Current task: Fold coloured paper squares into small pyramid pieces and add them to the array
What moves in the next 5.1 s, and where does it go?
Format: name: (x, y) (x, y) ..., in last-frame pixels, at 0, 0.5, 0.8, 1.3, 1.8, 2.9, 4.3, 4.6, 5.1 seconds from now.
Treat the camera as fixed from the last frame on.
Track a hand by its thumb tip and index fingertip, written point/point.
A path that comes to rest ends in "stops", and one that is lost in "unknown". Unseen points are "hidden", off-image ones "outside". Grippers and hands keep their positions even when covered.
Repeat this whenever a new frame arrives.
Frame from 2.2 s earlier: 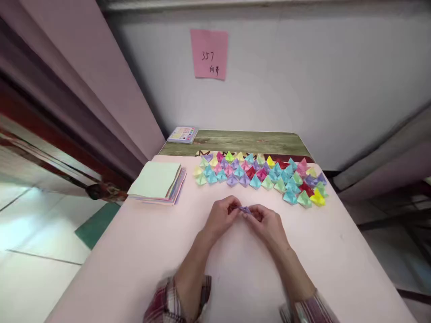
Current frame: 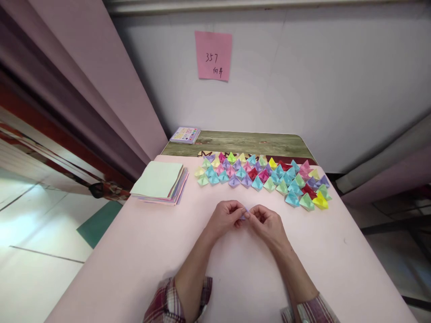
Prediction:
purple folded paper piece: (245, 214) (246, 219) (248, 213) (246, 218) (253, 206) (244, 205) (244, 209) stops
left hand: (248, 210)/(247, 216) (248, 214)/(252, 201) (252, 214)/(247, 219) (245, 206)/(241, 214) (246, 206)/(249, 207) (245, 203)/(244, 211) (251, 213)/(247, 214) stops
right hand: (247, 213)/(250, 220) (248, 213)/(248, 217) (253, 208)/(254, 213) (250, 212)/(253, 219) (259, 204)/(259, 208) (252, 210)/(251, 213) (248, 211)/(246, 207) (250, 210)/(248, 209) (257, 216)/(246, 211)

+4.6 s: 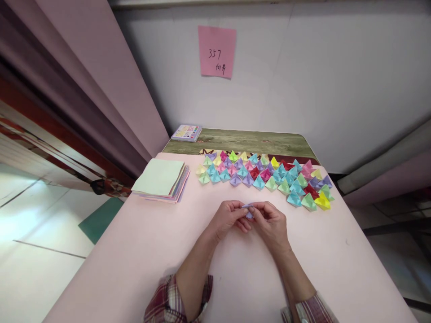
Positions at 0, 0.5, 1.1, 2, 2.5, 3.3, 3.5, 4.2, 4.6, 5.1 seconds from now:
purple folded paper piece: (249, 211) (248, 209) (250, 206) (247, 206) (245, 204) (249, 204) (248, 204) (250, 207) (247, 199) (250, 195)
left hand: (252, 211)/(251, 213) (250, 210)/(251, 213) (249, 205)/(250, 210) (252, 208)/(250, 210) (250, 206)/(250, 203) (251, 205)/(248, 201) (251, 207)/(246, 198) (250, 206)/(249, 211) (225, 190)/(229, 190) (236, 199)/(240, 194)
right hand: (252, 209)/(250, 208) (258, 215)/(248, 210) (261, 215)/(250, 210) (252, 208)/(252, 210) (251, 207)/(251, 205) (253, 205)/(253, 208) (252, 206)/(253, 199) (253, 207)/(250, 209) (276, 201)/(268, 201) (258, 207)/(253, 202)

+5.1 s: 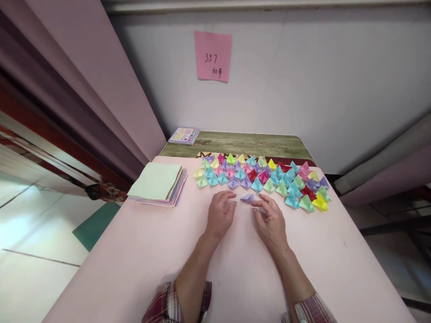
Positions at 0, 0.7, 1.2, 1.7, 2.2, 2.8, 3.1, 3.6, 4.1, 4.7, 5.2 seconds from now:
purple folded paper piece: (249, 198) (244, 212) (243, 211) (244, 211) (244, 211) stops
left hand: (235, 202)/(238, 197) (251, 218)/(247, 210) (239, 208)/(242, 207) (239, 208)/(238, 210) (236, 210)/(239, 210) (234, 214)/(240, 212) (236, 214)/(245, 213) (239, 217)/(247, 215) (239, 214)/(246, 216) stops
right hand: (257, 210)/(252, 205) (259, 210)/(255, 203) (251, 209)/(247, 204) (253, 209)/(252, 209) (254, 210)/(254, 210) (257, 216)/(253, 215) (255, 217)/(248, 213) (250, 217)/(248, 214) (248, 214)/(248, 216) (250, 214)/(248, 211) (255, 219)/(249, 219)

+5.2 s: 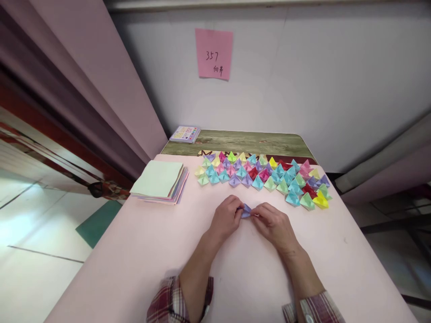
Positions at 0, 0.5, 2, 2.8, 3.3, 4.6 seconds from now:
purple folded paper piece: (246, 212) (259, 197) (279, 198) stops
light green paper square: (157, 179) (157, 179) (157, 179) (154, 182) (157, 180) (235, 229)
left hand: (240, 210)/(246, 211) (236, 200)/(237, 195) (215, 208)/(218, 208) (172, 198)/(166, 192) (174, 195)/(179, 196) (218, 240)/(217, 242)
right hand: (255, 216)/(250, 216) (268, 206)/(264, 206) (242, 220)/(251, 229) (240, 224)/(250, 233) (239, 223)/(250, 231) (252, 236)/(260, 242)

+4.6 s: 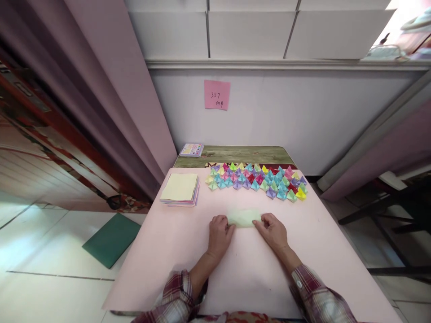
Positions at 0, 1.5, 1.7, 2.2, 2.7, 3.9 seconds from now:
light green paper square: (244, 217) (253, 231) (249, 229) (260, 232) (254, 222) (261, 244)
left hand: (232, 226)/(231, 227) (253, 234)/(255, 240) (249, 229)/(247, 226) (257, 231)/(256, 226) (257, 228)/(255, 222) (260, 247)/(253, 219)
right hand: (256, 221)/(262, 225) (260, 229)/(260, 237) (269, 233)/(267, 225) (273, 241)/(263, 237) (268, 230)/(270, 232) (265, 240)/(261, 224)

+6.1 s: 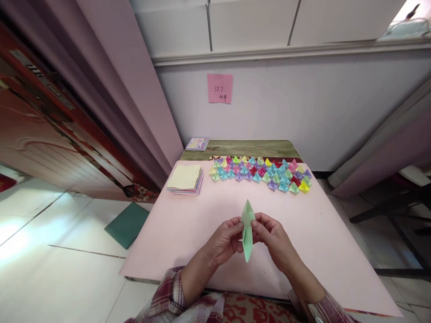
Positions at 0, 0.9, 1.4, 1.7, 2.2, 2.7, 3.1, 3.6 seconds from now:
light green paper square: (247, 231) (247, 233) (243, 223) (239, 220) (244, 223) (242, 223) (242, 226) (238, 234)
left hand: (246, 223)/(251, 223) (245, 225)/(251, 226) (239, 220)/(241, 222) (236, 218)/(239, 218) (237, 217)/(240, 221) (235, 217)/(238, 222) (235, 217)/(238, 224) (231, 215)/(238, 222)
right hand: (251, 221)/(247, 223) (252, 227)/(246, 225) (266, 223)/(263, 229) unknown

